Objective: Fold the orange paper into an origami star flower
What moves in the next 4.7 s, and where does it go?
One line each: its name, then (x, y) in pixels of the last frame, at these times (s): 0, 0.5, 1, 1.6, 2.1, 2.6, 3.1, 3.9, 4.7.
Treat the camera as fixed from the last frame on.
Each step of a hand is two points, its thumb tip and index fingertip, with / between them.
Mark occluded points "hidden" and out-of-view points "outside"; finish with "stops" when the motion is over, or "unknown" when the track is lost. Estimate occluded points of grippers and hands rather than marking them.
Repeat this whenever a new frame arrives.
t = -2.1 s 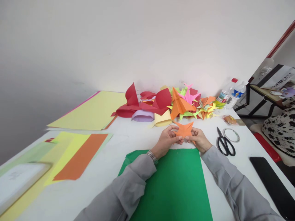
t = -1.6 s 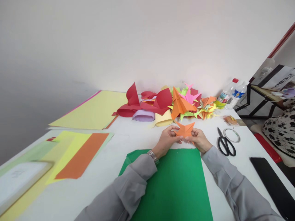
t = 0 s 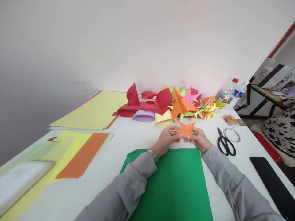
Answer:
left hand: (183, 135)/(176, 131) (182, 135)/(176, 130) (181, 134)/(178, 131) (182, 134)/(179, 134) (184, 138)/(181, 139) (183, 133)/(182, 136) (180, 131)/(180, 130) (185, 137)/(185, 137) (184, 136)/(184, 137)
right hand: (187, 138)/(185, 132) (187, 137)/(185, 131) (187, 136)/(186, 131) (187, 134)/(187, 135) (192, 128)/(188, 130) (185, 136)/(184, 133) (187, 132)/(186, 131) (187, 135)/(188, 131) (188, 131)/(191, 134)

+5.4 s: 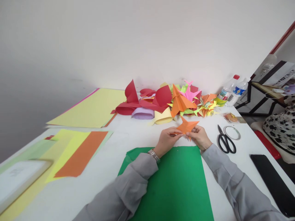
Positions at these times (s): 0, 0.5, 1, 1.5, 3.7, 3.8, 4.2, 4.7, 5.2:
right hand: (186, 134)/(188, 131) (185, 135)/(186, 131) (185, 135)/(187, 134) (185, 135)/(186, 131) (183, 137)/(188, 138) (183, 136)/(188, 138) (183, 135)/(185, 136) stops

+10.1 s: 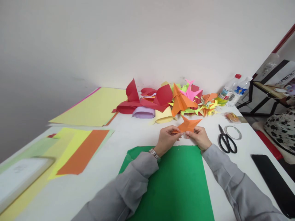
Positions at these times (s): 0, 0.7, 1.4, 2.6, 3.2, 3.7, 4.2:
left hand: (186, 133)/(180, 134) (184, 131)/(181, 131) (184, 130)/(179, 133) (185, 132)/(178, 129) (186, 133)/(181, 128) (185, 134)/(182, 127) (187, 135)/(184, 128)

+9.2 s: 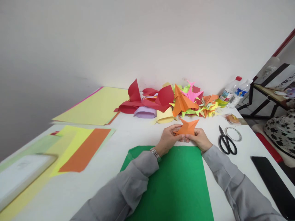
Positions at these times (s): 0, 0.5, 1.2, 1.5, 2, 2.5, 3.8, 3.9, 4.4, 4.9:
orange origami star flower: (187, 128) (188, 126) (189, 125) (189, 124) (187, 125) (184, 126) (188, 126) (188, 127) (183, 134) (179, 130)
left hand: (186, 136)/(183, 126) (186, 134)/(185, 126) (184, 132)/(182, 125) (184, 134)/(183, 124) (186, 133)/(184, 126) (187, 134)/(185, 130) (183, 130)/(186, 129) (173, 121)/(184, 127) (187, 138)/(187, 135) (185, 133)/(183, 132)
right hand: (185, 136)/(186, 139) (187, 134)/(187, 136) (190, 129)/(190, 134) (190, 129)/(191, 134) (195, 124)/(190, 132) (187, 133)/(189, 136) (193, 127)/(192, 129) (192, 128)/(193, 130) (187, 134)/(189, 133) (184, 140)/(186, 133)

